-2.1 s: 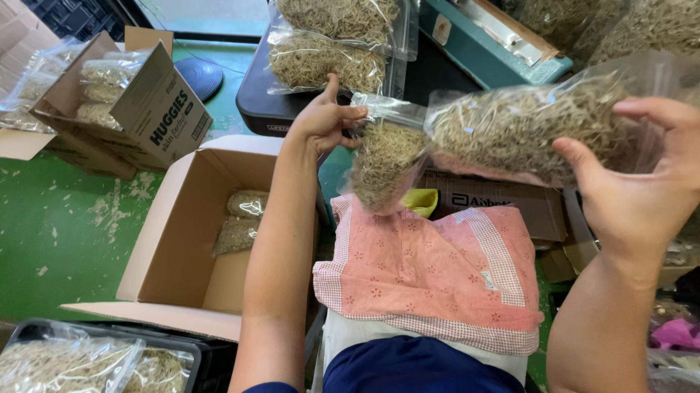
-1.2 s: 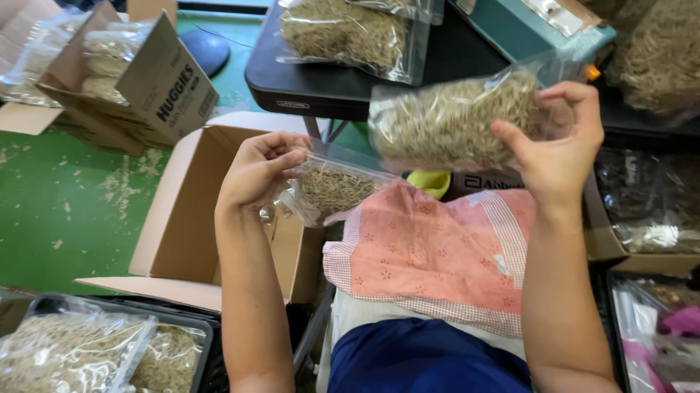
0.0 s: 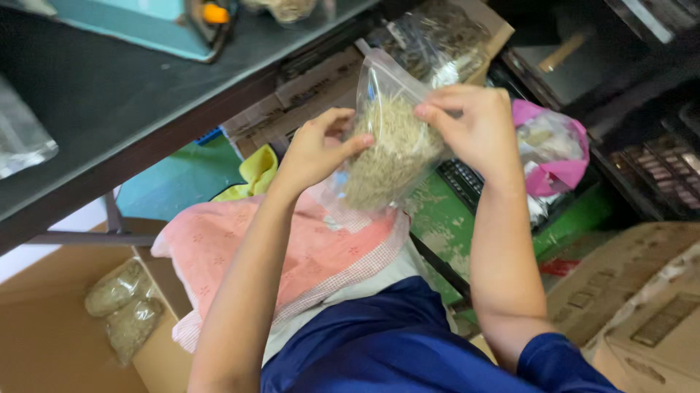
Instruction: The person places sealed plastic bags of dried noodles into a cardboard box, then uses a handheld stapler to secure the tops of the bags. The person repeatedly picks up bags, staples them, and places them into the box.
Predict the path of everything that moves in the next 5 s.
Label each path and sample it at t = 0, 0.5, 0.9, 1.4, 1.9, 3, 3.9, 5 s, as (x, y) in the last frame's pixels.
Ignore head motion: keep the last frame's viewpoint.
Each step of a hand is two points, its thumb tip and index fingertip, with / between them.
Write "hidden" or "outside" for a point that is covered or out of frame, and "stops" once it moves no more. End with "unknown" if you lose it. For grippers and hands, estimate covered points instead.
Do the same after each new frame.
clear bag of dried noodles: (377, 164) (394, 164) (150, 201) outside outside outside stops
clear bag of dried noodles: (396, 131) (408, 132) (232, 108) outside outside outside outside outside
left hand: (367, 143)/(353, 117) (405, 180)/(379, 120) (207, 231)/(145, 168) outside outside outside outside outside
right hand: (421, 112)/(426, 102) (431, 123)/(434, 110) (290, 93)/(286, 45) outside outside (5, 160)/outside outside (26, 290)/outside

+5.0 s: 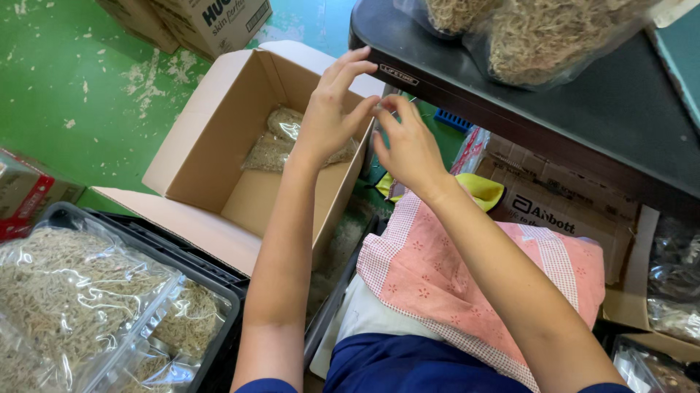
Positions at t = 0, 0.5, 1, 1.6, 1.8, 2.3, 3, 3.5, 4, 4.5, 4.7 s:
small clear bag of dried noodles: (268, 154) (268, 154) (268, 154) (268, 154) (274, 159) (273, 159) (264, 191) (270, 188) (281, 169) (286, 177) (284, 180)
small clear bag of dried noodles: (324, 148) (324, 148) (316, 148) (340, 161) (344, 164) (341, 163) (328, 188) (311, 138) (309, 138) (305, 136) (304, 147)
left hand: (372, 101)/(369, 68) (295, 157)/(296, 156) (254, 157)/(261, 160) (285, 159)/(290, 160) (297, 161)/(301, 160) (287, 167)/(295, 164) (271, 207)/(275, 207) (263, 200)/(267, 201) (287, 176)/(292, 178) (285, 185)/(287, 185) (280, 184)/(283, 184)
right hand: (375, 136)/(373, 113) (313, 173)/(303, 153) (296, 166)/(298, 152) (309, 154)/(318, 139) (310, 161)/(325, 139) (317, 136)/(319, 130) (325, 167)/(317, 155) (314, 138)/(316, 131) (313, 132)/(321, 126) (307, 131)/(311, 125) (304, 140)/(310, 133)

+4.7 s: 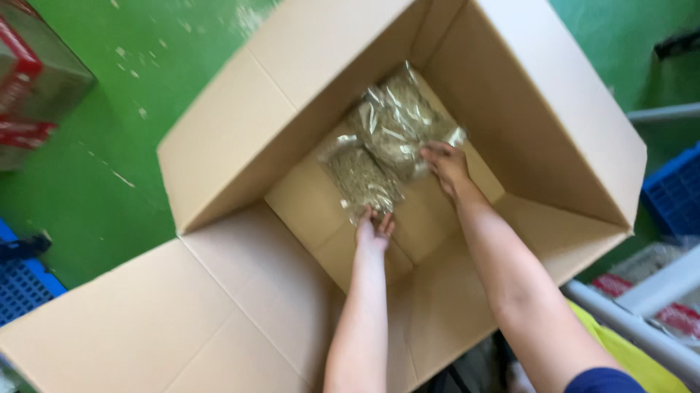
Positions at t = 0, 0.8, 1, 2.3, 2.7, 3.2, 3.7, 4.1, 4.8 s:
small clear bag of dried noodles: (361, 177) (348, 186) (351, 175) (343, 171) (322, 170) (307, 173) (313, 213) (340, 259) (371, 275)
small clear bag of dried noodles: (413, 96) (413, 96) (413, 96) hidden (347, 145) (338, 144) (344, 180) (373, 235) outside
small clear bag of dried noodles: (396, 131) (379, 139) (391, 132) (389, 129) (397, 108) (392, 115) (400, 151) (417, 187) (592, 242)
left hand: (367, 196)/(368, 195) (359, 209)/(361, 206) (356, 205)/(362, 205) (356, 213)/(361, 209) (328, 209)/(336, 212) (326, 195)/(335, 195) (335, 234)/(345, 234) (346, 264)/(358, 262) (401, 294)/(419, 281)
right hand: (424, 147)/(430, 135) (423, 155)/(431, 132) (430, 155)/(438, 129) (396, 177)/(397, 171) (369, 180)/(370, 164) (368, 176)/(369, 171) (387, 210)/(381, 199) (408, 239)/(409, 233) (573, 343)/(570, 325)

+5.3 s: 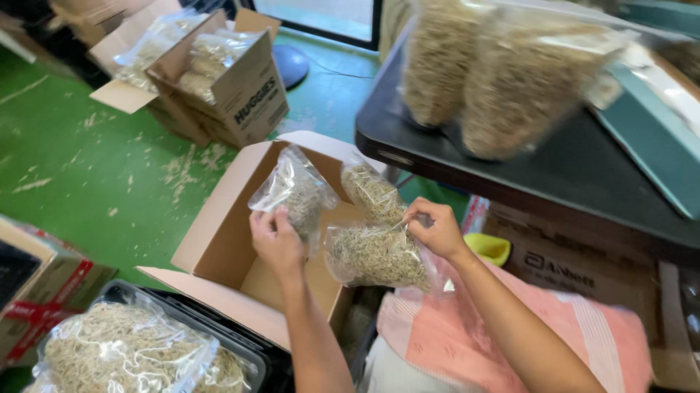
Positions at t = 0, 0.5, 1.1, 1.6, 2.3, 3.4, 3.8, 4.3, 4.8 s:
small clear bag of dried noodles: (293, 196) (455, 211) (569, 165) (549, 145) stops
small clear bag of dried noodles: (380, 257) (550, 324) (645, 346) (619, 244) (612, 134) (522, 109) stops
small clear bag of dried noodles: (372, 192) (569, 240) outside (679, 149) hidden (641, 135) stops
left hand: (282, 207)/(283, 209) (390, 186)/(386, 203) (513, 171)/(518, 176) (527, 165)/(500, 132) (530, 146)/(501, 104) (491, 158)/(462, 132) (473, 197)/(453, 179) (471, 261)/(469, 252) (468, 262)/(463, 256)
right hand: (412, 223)/(408, 221) (634, 307)/(622, 300) outside outside (699, 182)/(691, 175) (577, 201)/(570, 202) (499, 238)/(491, 234) (474, 268)/(471, 264) (477, 268)/(477, 260)

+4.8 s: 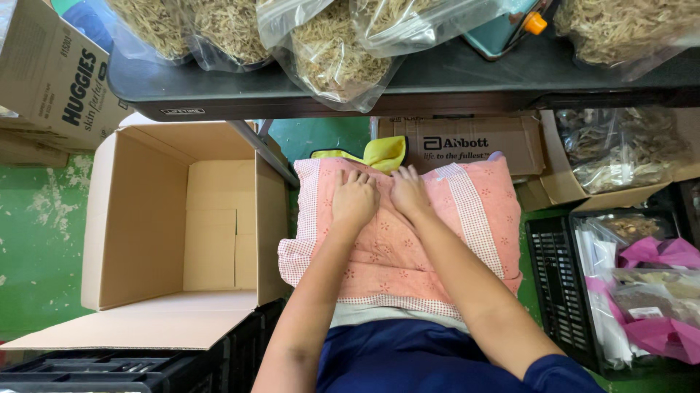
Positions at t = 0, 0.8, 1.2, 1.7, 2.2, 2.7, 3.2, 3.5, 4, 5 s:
yellow cloth with dark trim: (380, 154) (368, 151) (368, 149) (441, 158) (591, 175) (509, 141) (391, 249) (456, 255) stops
metal plier-style stapler: hidden hidden hidden hidden hidden hidden hidden hidden (688, 54) (653, 85)
clear zip bag of dried noodles: (623, 28) (623, 28) (623, 28) (623, 28) (623, 28) (623, 28) (623, 28) (623, 28) (623, 28) outside
left hand: (374, 190)/(369, 185) (367, 199)/(356, 176) (366, 197)/(358, 178) (401, 167)/(397, 153) (450, 198)/(457, 166) (319, 116)/(324, 104) (305, 270)/(307, 243) (367, 205)/(365, 191) (381, 206)/(378, 200) outside
right hand: (395, 182)/(393, 174) (378, 162)/(387, 154) (380, 146)/(382, 148) (487, 169)/(499, 132) outside (672, 163)/(687, 120) (536, 225)/(537, 202) (520, 168)/(521, 155) (671, 45)/(695, 44) (626, 114)/(692, 68)

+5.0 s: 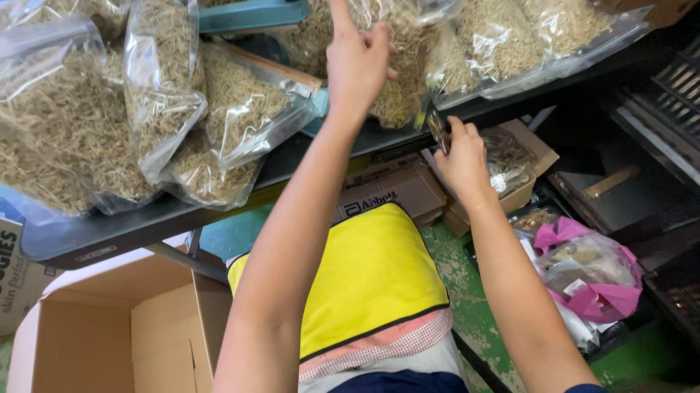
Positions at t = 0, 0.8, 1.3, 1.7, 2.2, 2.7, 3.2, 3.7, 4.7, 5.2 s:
metal plier-style stapler: (439, 129) (436, 199) (409, 234) (412, 223) (413, 224) (466, 185) (443, 192) (416, 201) (403, 209) (405, 211)
clear zip bag of dried noodles: (399, 68) (406, 121) (405, 138) (407, 138) (406, 139) (335, 263) (313, 328) (305, 322) stops
clear zip bag of dried noodles: (487, 46) (487, 46) (487, 46) (487, 46) (487, 46) (487, 46) (407, 77) (384, 133) (395, 139) (394, 139)
left hand: (382, 29)/outside (385, 170)/(381, 166) (402, 205)/(395, 194) (405, 207)/(396, 192) (404, 208)/(395, 194) (275, 254)/(267, 247) (286, 288)/(274, 269) (374, 162)/(385, 163) (394, 197)/(379, 172) (386, 193)/(380, 178)
right hand: (436, 150)/(450, 114) (436, 198)/(431, 177) (395, 244)/(399, 246) (393, 229)/(402, 235) (393, 232)/(405, 240) (434, 196)/(441, 194) (387, 54)/(387, 47) (415, 209)/(413, 186) (390, 221)/(396, 230) (390, 236)/(405, 232)

